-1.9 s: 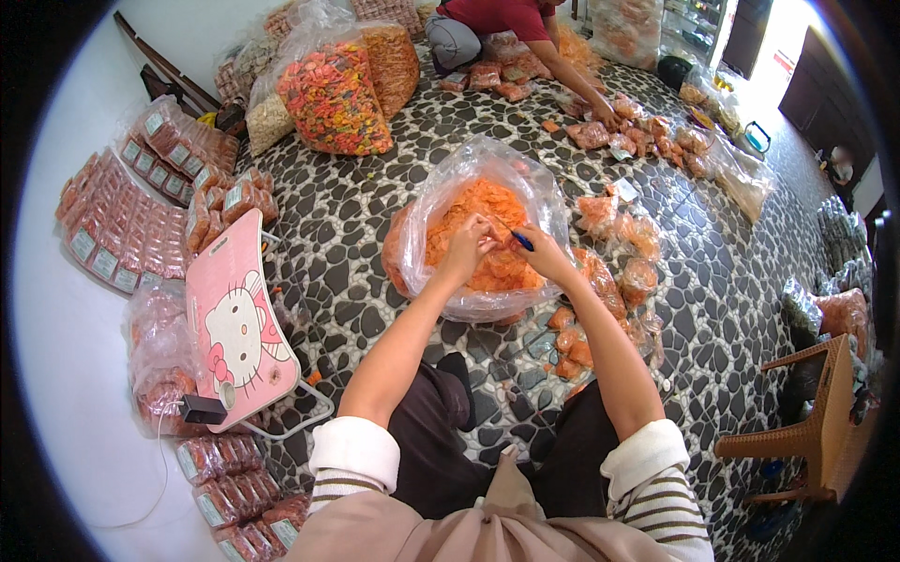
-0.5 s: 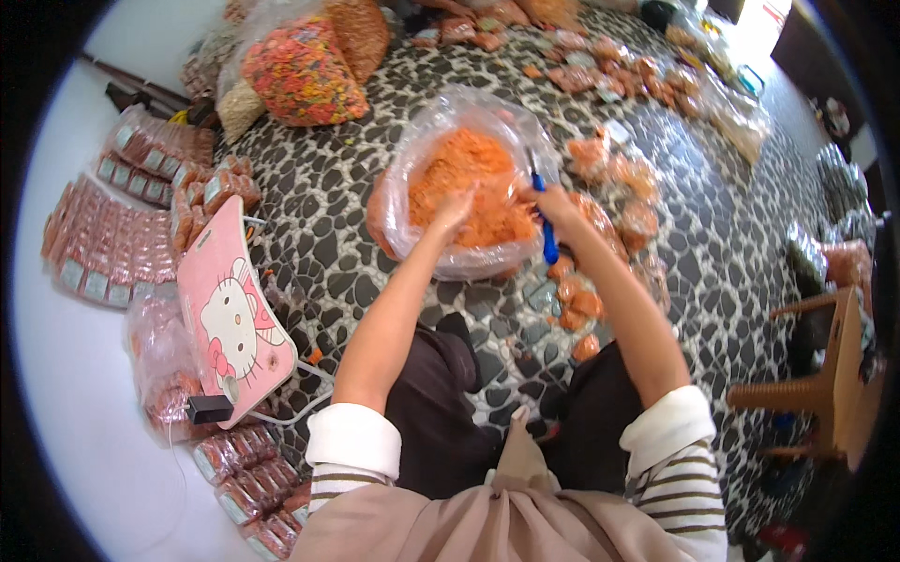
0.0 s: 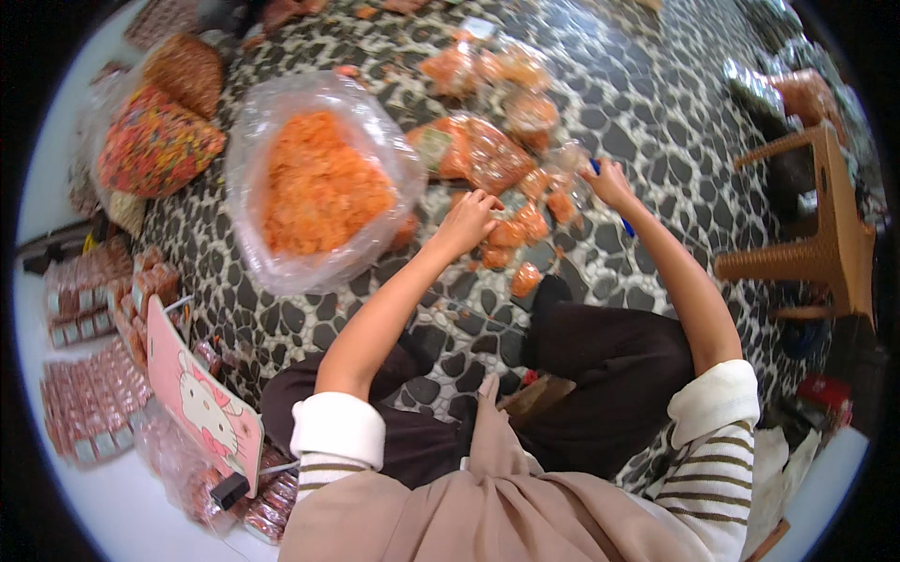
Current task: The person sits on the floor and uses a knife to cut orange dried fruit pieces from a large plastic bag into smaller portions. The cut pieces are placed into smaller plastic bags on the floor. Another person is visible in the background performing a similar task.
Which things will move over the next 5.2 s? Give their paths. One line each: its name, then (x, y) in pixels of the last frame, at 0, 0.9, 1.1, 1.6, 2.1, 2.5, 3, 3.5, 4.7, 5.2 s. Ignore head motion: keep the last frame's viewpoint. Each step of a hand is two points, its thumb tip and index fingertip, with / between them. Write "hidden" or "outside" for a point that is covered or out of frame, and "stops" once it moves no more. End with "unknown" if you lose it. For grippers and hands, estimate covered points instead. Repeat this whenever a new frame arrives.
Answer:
blue-handled knife: (606, 184) (412, 134) (345, 154) (337, 185) (362, 167) (356, 157) (335, 168) (346, 160) (361, 156) (358, 156)
small clear packet of orange pieces: (475, 205) (357, 151) (302, 175) (299, 185) (322, 188) (334, 195) (315, 199) (324, 195) stops
left hand: (497, 227)/(497, 206) (346, 145)/(353, 142) (292, 177)/(295, 177) (286, 179)/(284, 179) (317, 180)/(319, 179) (329, 192)/(322, 191) (319, 219)/(304, 202) (317, 223)/(310, 211) (299, 193)/(304, 193) (307, 191)/(309, 193)
right hand: (579, 171)/(597, 163) (382, 148)/(399, 131) (341, 166)/(361, 152) (340, 192)/(354, 183) (329, 183)/(347, 162) (334, 173)/(346, 165) (323, 184)/(333, 175) (342, 173)/(350, 167) (340, 175)/(349, 169) (335, 166)/(341, 165)

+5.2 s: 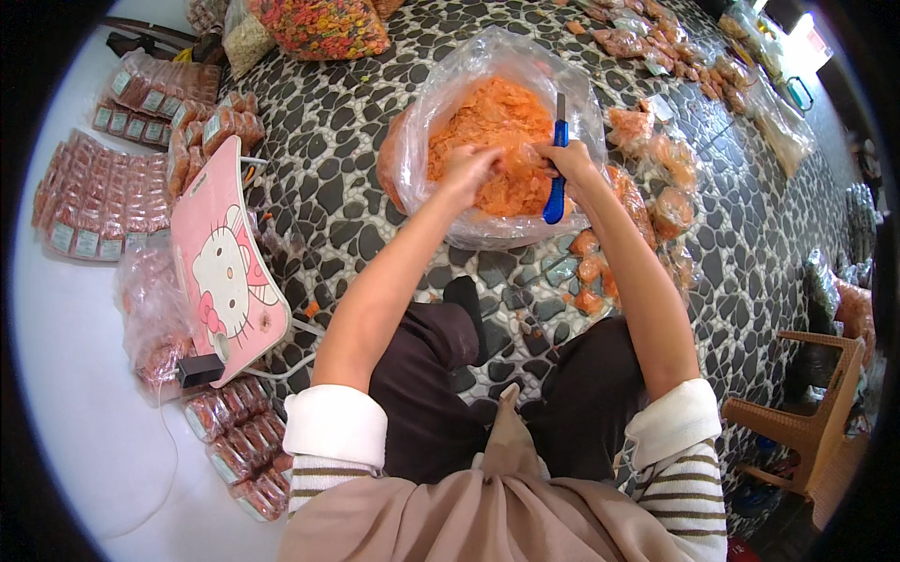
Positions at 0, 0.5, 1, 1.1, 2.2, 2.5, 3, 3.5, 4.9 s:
blue-handled knife: (560, 155) (568, 152) (690, 222) (699, 253) (643, 179) (570, 164) (567, 144) (566, 140) (558, 169)
small clear packet of orange pieces: (515, 160) (506, 149) (632, 229) (637, 249) hidden hidden hidden hidden hidden
small clear packet of orange pieces: (612, 281) (612, 281) (612, 281) (612, 281) (609, 143) (523, 118) (521, 142) (524, 151) (529, 161)
left hand: (500, 150)/(498, 153) (483, 134)/(478, 136) (628, 210)/(621, 203) (639, 227)/(632, 219) (594, 138)/(580, 138) (516, 110)/(502, 117) (516, 135)/(500, 138) (523, 149)/(511, 135) (525, 150)/(523, 151)
right hand: (535, 148)/(540, 151) (537, 145)/(542, 152) (677, 205)/(675, 212) (686, 235)/(684, 243) (636, 172)/(646, 176) (562, 164)/(576, 167) (537, 136)/(553, 130) (551, 139)/(559, 137) (538, 162)/(538, 159)

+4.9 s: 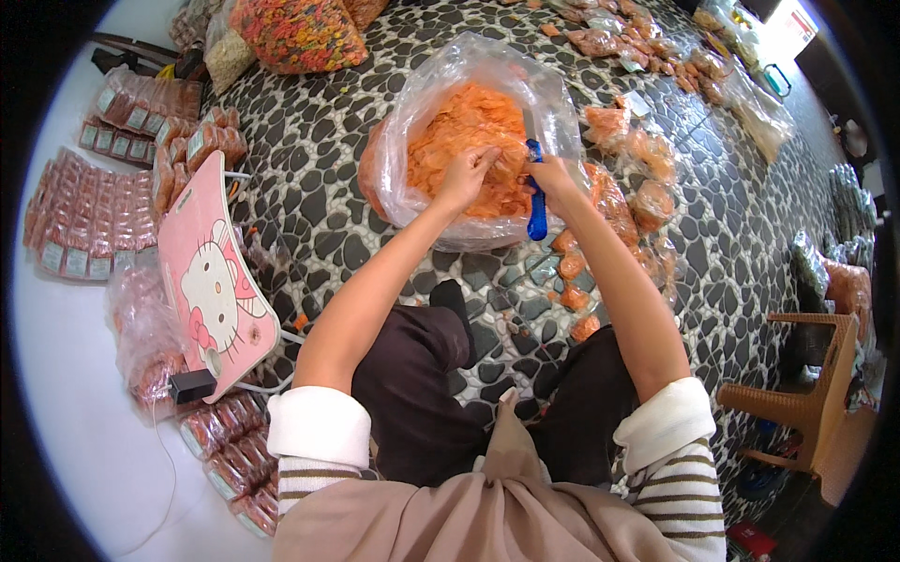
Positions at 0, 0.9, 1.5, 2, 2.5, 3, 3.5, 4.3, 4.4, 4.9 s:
blue-handled knife: (536, 169) (535, 147) (543, 148) (663, 201) (639, 281) (648, 207) (556, 186) (546, 139) (545, 140) (554, 152)
small clear packet of orange pieces: (506, 162) (485, 152) (493, 143) (581, 184) hidden hidden hidden hidden hidden hidden
small clear packet of orange pieces: (570, 266) (570, 266) (570, 266) (570, 266) (565, 258) (604, 189) (486, 112) (504, 138) stops
left hand: (501, 151)/(500, 152) (474, 147)/(471, 143) (476, 148)/(471, 139) (571, 181)/(574, 174) (565, 278)/(572, 256) (605, 175)/(604, 173) (477, 98)/(478, 92) (501, 163)/(513, 145) (498, 163)/(508, 148) (481, 131)/(481, 133)
right hand: (515, 162)/(515, 160) (504, 144)/(511, 144) (514, 151)/(516, 153) (644, 199)/(649, 198) (634, 279)/(638, 277) (645, 204)/(650, 209) (551, 183)/(561, 186) (523, 143)/(533, 143) (524, 145)/(534, 144) (534, 138)/(531, 134)

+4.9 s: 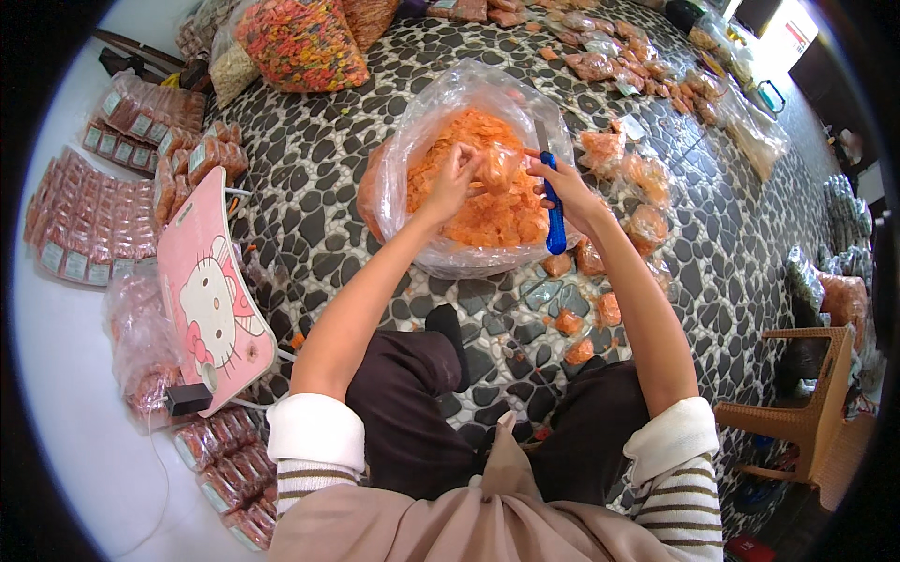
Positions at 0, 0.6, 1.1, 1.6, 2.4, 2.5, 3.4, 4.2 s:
blue-handled knife: (550, 180) (537, 176) (557, 167) (551, 177) (648, 320) (647, 316) (547, 169) (535, 150)
small clear packet of orange pieces: (499, 166) (493, 165) (501, 163) (510, 163) (660, 306) (659, 305) hidden hidden
small clear packet of orange pieces: (607, 309) (607, 309) (607, 309) (607, 309) (607, 309) (606, 314) (491, 140) (494, 163)
left hand: (479, 160)/(479, 161) (476, 158)/(477, 157) (469, 148)/(474, 142) (486, 145)/(491, 141) (598, 317)/(613, 319) (599, 313)/(611, 313) (485, 119)/(486, 118) (486, 176)/(500, 156)
right hand: (530, 166)/(527, 162) (513, 172)/(514, 179) (534, 157)/(532, 158) (531, 179)/(535, 179) (645, 312)/(647, 310) (644, 312)/(645, 310) (537, 174)/(550, 168) (510, 153)/(520, 156)

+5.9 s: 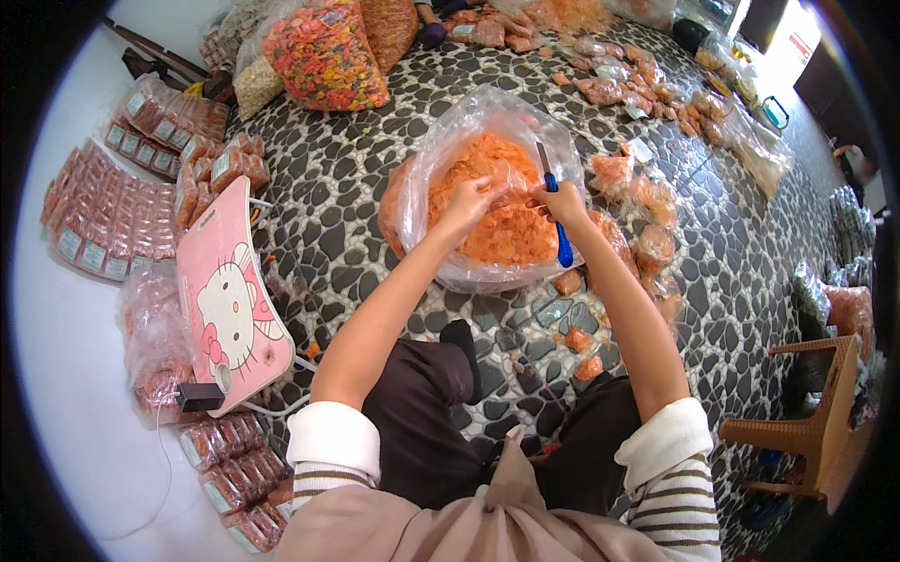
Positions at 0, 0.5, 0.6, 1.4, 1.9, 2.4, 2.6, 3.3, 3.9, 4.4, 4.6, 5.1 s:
blue-handled knife: (553, 194) (549, 191) (554, 192) (659, 338) (653, 315) (612, 193) (559, 183) (568, 203) (568, 183) (573, 191) (548, 194) (571, 188)
small clear packet of orange pieces: (512, 183) (508, 166) (518, 170) (664, 330) hidden hidden hidden hidden hidden hidden hidden hidden
small clear packet of orange pieces: (588, 368) (588, 368) (588, 368) (585, 365) (626, 295) (562, 175) (507, 165) (494, 157) (530, 192) (524, 188) (507, 186) (526, 178)
small clear packet of orange pieces: (577, 339) (577, 339) (577, 339) (566, 332) (574, 320) (583, 305) stops
left hand: (506, 183)/(508, 183) (502, 172)/(493, 154) (511, 176)/(504, 159) (575, 374)/(598, 359) (625, 315)/(627, 282) (566, 165)/(565, 161) (505, 147)/(508, 149) (480, 141)/(487, 141) (518, 205)/(527, 187) (512, 187)/(502, 180) (507, 170)/(498, 174) (516, 174)/(503, 166)
right hand: (529, 190)/(532, 199) (525, 185)/(523, 190) (535, 185)/(534, 190) (653, 338)/(661, 331) (644, 309)/(649, 307) (594, 181)/(601, 178) (563, 193)/(567, 184) (556, 198)/(558, 196) (541, 184)/(549, 186) (544, 183)/(554, 182) (526, 195)/(543, 179) (554, 161)/(551, 167)

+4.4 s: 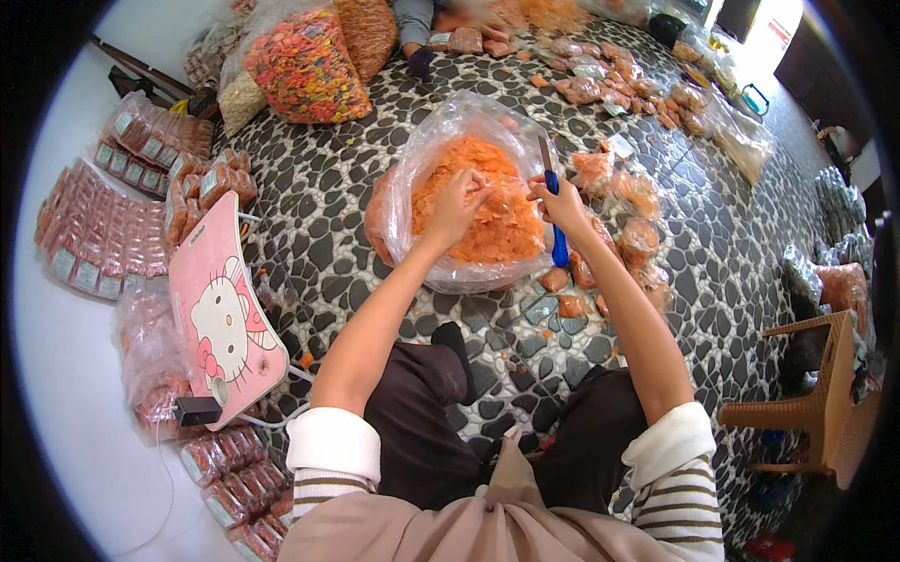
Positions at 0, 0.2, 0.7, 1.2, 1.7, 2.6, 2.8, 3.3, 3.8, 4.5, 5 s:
blue-handled knife: (553, 194) (528, 198) (550, 191) (604, 201) (649, 324) (567, 189) (534, 226) (526, 177) (545, 185) (533, 189) (543, 192)
small clear packet of orange pieces: (503, 194) (486, 193) (502, 184) (570, 202) (660, 300) hidden hidden hidden hidden hidden hidden
small clear packet of orange pieces: (571, 305) (571, 305) (571, 305) (571, 305) (572, 301) (518, 174) (467, 161) (480, 184) (504, 182) (503, 193) (498, 193)
left hand: (492, 193)/(482, 188) (486, 177)/(478, 182) (495, 180)/(482, 174) (528, 198)/(522, 193) (573, 316)/(575, 302) (519, 158)/(517, 155) (461, 145)/(463, 143) (466, 159)/(468, 153) (497, 203)/(510, 190) (490, 213)/(499, 202) (472, 174)/(483, 173)
right hand: (523, 188)/(534, 186) (505, 201)/(522, 184) (533, 165)/(530, 172) (587, 195)/(587, 205) (646, 312)/(651, 311) (564, 198)/(576, 203) (531, 222)/(542, 225) (496, 176)/(508, 182) (519, 186)/(524, 191) (523, 195)/(534, 196) (524, 182)/(524, 190)

